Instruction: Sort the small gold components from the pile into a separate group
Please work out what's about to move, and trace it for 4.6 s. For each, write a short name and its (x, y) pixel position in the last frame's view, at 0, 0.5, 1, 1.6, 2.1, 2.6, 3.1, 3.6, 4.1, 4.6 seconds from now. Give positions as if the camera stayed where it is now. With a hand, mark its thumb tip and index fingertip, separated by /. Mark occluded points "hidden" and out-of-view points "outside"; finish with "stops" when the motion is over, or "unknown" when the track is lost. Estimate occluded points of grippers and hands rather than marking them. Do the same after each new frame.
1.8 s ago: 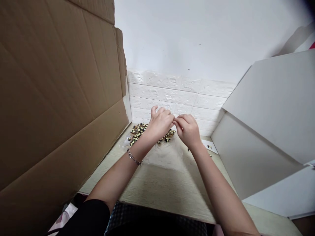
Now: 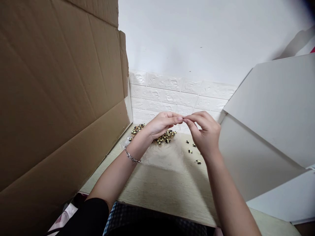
small gold and black component: (183, 119) (183, 119) (178, 113) (181, 116) (182, 117) (180, 114) (180, 114) (180, 114) (181, 113) (185, 119)
left hand: (184, 119)/(185, 121) (183, 119)/(183, 121) (181, 116)/(180, 113) (180, 118)/(184, 116) (180, 119)/(184, 116) (181, 116)/(180, 114) (181, 116)/(180, 113) (181, 116)/(182, 113) (183, 116)/(184, 112) (184, 118)/(184, 122)
right hand: (187, 120)/(183, 120) (186, 120)/(183, 121) (192, 112)/(183, 119) (187, 114)/(179, 122) (184, 118)/(182, 124) (184, 117)/(181, 122) (185, 117)/(183, 124) (188, 116)/(185, 121) stops

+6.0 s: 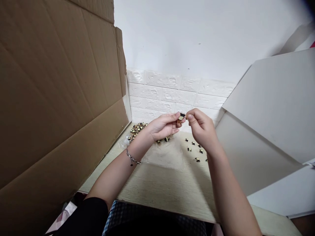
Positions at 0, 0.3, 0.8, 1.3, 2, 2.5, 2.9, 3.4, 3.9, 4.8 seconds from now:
small gold and black component: (182, 117) (179, 110) (184, 116) (183, 118) (183, 118) (184, 118) stops
left hand: (182, 114)/(181, 119) (178, 107)/(181, 112) (183, 113)/(183, 116) (184, 115)/(185, 117) (183, 115)/(184, 118) (183, 113)/(187, 118) (182, 113)/(184, 119) (183, 112)/(184, 120) (186, 116)/(186, 114) (188, 125)/(190, 105)
right hand: (188, 115)/(186, 122) (192, 114)/(190, 121) (191, 116)/(187, 116) (189, 117)/(184, 115) (189, 117)/(185, 118) (197, 112)/(191, 111) (191, 116)/(187, 116) (192, 115)/(189, 118) (196, 113)/(194, 114) (189, 123)/(187, 114)

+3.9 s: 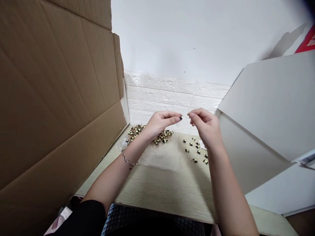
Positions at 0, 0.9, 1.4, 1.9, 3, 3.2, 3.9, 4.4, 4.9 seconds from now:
small gold and black component: (181, 118) (180, 120) (182, 119) (183, 124) (178, 121) (179, 122) (177, 123) (177, 122) (181, 121)
left hand: (180, 118)/(181, 116) (182, 126)/(183, 107) (179, 123)/(182, 108) (178, 127)/(188, 122) (179, 124)/(181, 118) (180, 126)/(183, 120) (180, 126)/(184, 121) (179, 122)/(183, 120) (174, 113)/(176, 118)
right hand: (190, 115)/(189, 116) (184, 125)/(182, 116) (186, 121)/(184, 117) (183, 122)/(181, 124) (189, 121)/(181, 118) (191, 124)/(180, 122) (189, 128)/(178, 126) (184, 127)/(178, 124) (185, 118)/(182, 121)

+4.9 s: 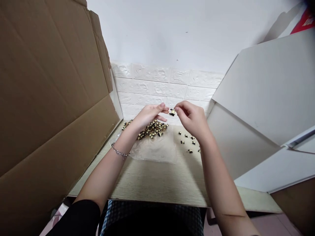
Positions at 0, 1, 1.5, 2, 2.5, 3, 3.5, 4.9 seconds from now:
small gold and black component: (172, 112) hidden hidden hidden hidden (176, 138) stops
small gold and black component: hidden hidden hidden hidden hidden (163, 126) (163, 115) (163, 108)
left hand: (166, 104)/(169, 111) (154, 124)/(153, 125) (154, 123)/(152, 125) (154, 124)/(152, 125) (155, 125)/(154, 125) (155, 125)/(153, 126) (161, 116)/(161, 112) (169, 112)/(167, 105)
right hand: (177, 109)/(174, 112) (166, 131)/(166, 130) (164, 127)/(164, 128) (165, 129)/(164, 129) (165, 128)/(165, 130) (164, 123)/(164, 125) (170, 109)/(169, 112) (177, 105)/(174, 105)

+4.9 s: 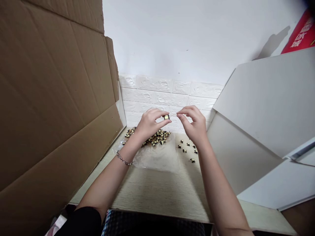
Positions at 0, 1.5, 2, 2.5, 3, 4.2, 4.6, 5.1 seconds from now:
right hand: (179, 115)/(177, 115) (171, 116)/(170, 118) (174, 116)/(172, 117) (171, 117)/(171, 118) (174, 115)/(173, 117) (172, 117)/(171, 119) (178, 114)/(177, 116) (171, 118)/(170, 118)

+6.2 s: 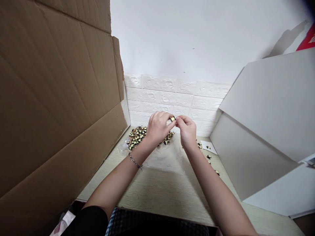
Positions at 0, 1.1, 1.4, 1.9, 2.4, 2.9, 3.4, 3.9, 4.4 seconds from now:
right hand: (177, 118)/(176, 119) (188, 114)/(185, 115) (180, 118)/(179, 117) (179, 118)/(179, 119) (181, 118)/(180, 120) (182, 117)/(182, 119) (178, 119)/(177, 119) (177, 117)/(177, 118) (180, 115)/(178, 118)

